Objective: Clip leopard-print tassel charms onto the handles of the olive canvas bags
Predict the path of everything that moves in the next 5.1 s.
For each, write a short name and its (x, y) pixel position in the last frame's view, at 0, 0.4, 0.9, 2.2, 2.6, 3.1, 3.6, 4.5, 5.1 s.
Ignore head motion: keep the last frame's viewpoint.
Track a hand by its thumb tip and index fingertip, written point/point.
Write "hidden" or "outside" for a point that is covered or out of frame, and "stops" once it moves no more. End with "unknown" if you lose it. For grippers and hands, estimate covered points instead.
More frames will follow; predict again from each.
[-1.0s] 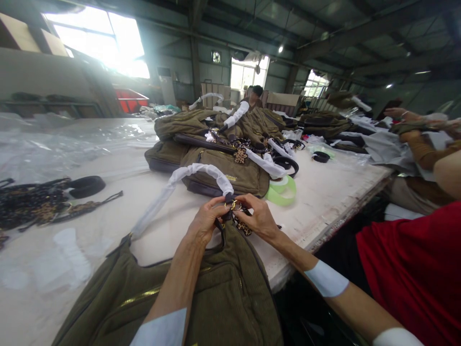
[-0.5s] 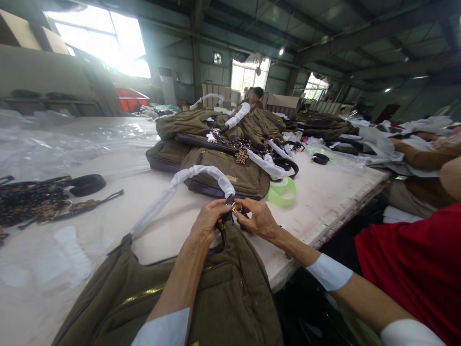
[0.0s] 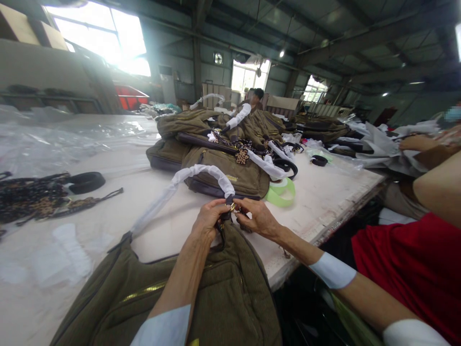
leopard-print tassel charm with gold ring: (240, 217) (238, 218) (237, 216) (231, 209) (231, 203) (231, 202) (237, 211) (241, 217) (251, 220)
left hand: (233, 208)/(228, 201) (233, 207)/(228, 201) (233, 208)/(230, 199) (228, 206)/(227, 202) (231, 199)/(229, 196) (226, 204)/(222, 205) (229, 196)/(228, 195) (235, 202)/(234, 205) (234, 209)/(233, 206)
right hand: (238, 213)/(232, 203) (237, 210)/(231, 203) (239, 207)/(233, 198) (232, 199)/(224, 193) (233, 193)/(228, 187) (235, 190)/(232, 184) (233, 198)/(229, 193) (234, 207)/(229, 199) (247, 210)/(240, 203)

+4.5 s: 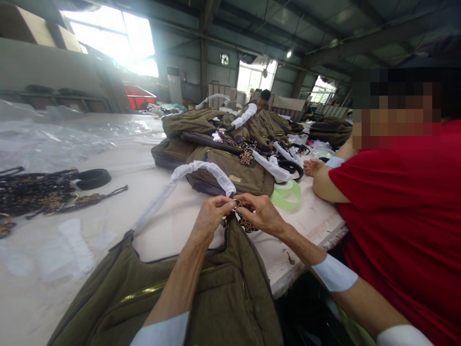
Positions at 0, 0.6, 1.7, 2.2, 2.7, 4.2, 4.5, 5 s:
leopard-print tassel charm with gold ring: (245, 219) (254, 223) (250, 222) (252, 220) (250, 221) (253, 225) stops
left hand: (238, 203)/(237, 206) (237, 210)/(236, 207) (238, 211)/(234, 204) (236, 203)/(236, 199) (245, 207)/(243, 206) (246, 208)/(247, 208) stops
right hand: (238, 208)/(232, 200) (250, 212)/(244, 205) (247, 213)/(242, 205) (249, 211)/(247, 200) (245, 213)/(243, 201) (246, 213)/(250, 217) (246, 215)/(244, 211) (245, 212)/(244, 210)

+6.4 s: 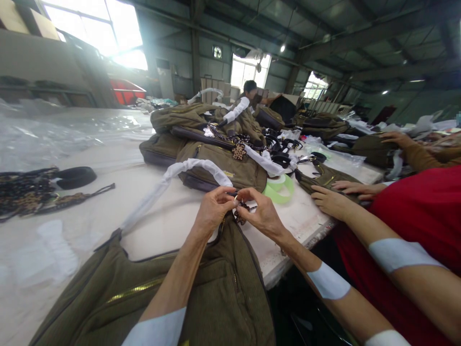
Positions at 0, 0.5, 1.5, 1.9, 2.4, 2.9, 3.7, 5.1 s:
leopard-print tassel charm with gold ring: (240, 210) (241, 214) (240, 210) (240, 211) (243, 216) (243, 218) (242, 214) (244, 221)
olive canvas bag with white-wrapped handle: (174, 289) (174, 289) (173, 289) (173, 289) (173, 290) (174, 289) (174, 289) (171, 299)
left hand: (240, 202)/(237, 192) (236, 198)/(232, 187) (237, 203)/(231, 188) (238, 204)/(232, 192) (229, 200)/(226, 197) (234, 209)/(234, 203) (234, 208)/(226, 199) (232, 210)/(226, 196)

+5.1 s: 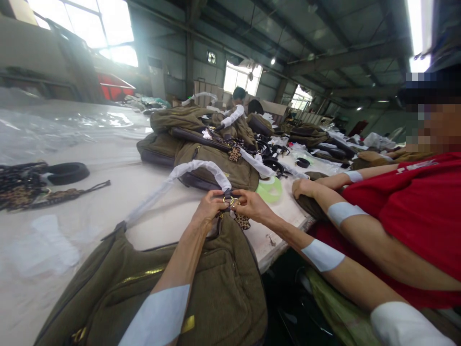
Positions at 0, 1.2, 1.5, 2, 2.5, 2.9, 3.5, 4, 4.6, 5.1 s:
leopard-print tassel charm with gold ring: (240, 216) (239, 214) (240, 214) (240, 213) (245, 213) (235, 214) (230, 212) (229, 209) (231, 209) (227, 210)
olive canvas bag with white-wrapped handle: (175, 284) (180, 276) (181, 275) (181, 273) (182, 271) (180, 271) (175, 280) (173, 283) (174, 284) (170, 286)
left hand: (230, 206)/(224, 194) (231, 202)/(224, 194) (231, 203)/(224, 194) (232, 202)/(225, 194) (234, 201)/(227, 193) (225, 201)/(217, 192) (220, 201)/(217, 193) (217, 201)/(216, 189) (216, 201)/(214, 189) (216, 199)/(213, 186)
right hand: (234, 208)/(231, 194) (238, 209)/(233, 206) (239, 211)/(234, 202) (237, 206)/(235, 207) (240, 202)/(235, 207) (231, 205)/(228, 204) (232, 218)/(228, 209) (231, 219)/(234, 213) (232, 217)/(231, 199) (226, 218)/(222, 207)

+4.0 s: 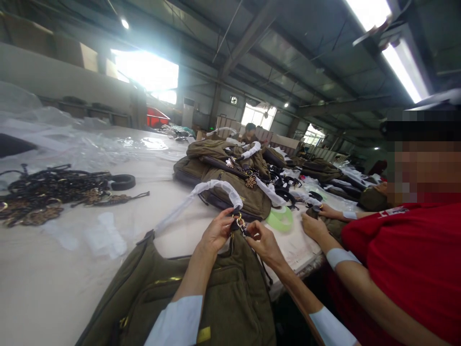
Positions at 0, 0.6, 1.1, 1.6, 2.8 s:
left hand: (235, 219)/(233, 210) (234, 219)/(232, 209) (235, 218)/(232, 206) (238, 218)/(232, 206) (236, 224)/(236, 221)
right hand: (246, 238)/(248, 233) (246, 236)/(246, 220) (241, 236)/(237, 226) (240, 228)/(237, 224) (240, 232)/(238, 226)

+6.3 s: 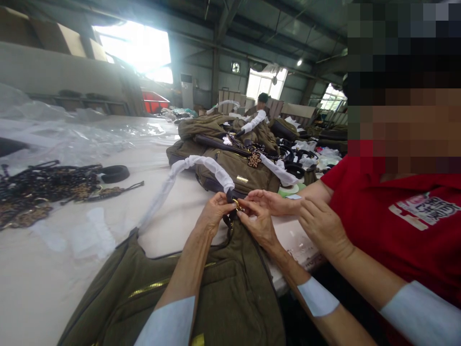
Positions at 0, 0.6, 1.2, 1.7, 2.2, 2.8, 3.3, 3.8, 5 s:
left hand: (238, 206)/(229, 201) (236, 204)/(230, 201) (235, 204)/(226, 195) (239, 206)/(237, 204) (239, 208)/(238, 205) (239, 208)/(241, 203) (239, 206)/(240, 207) stops

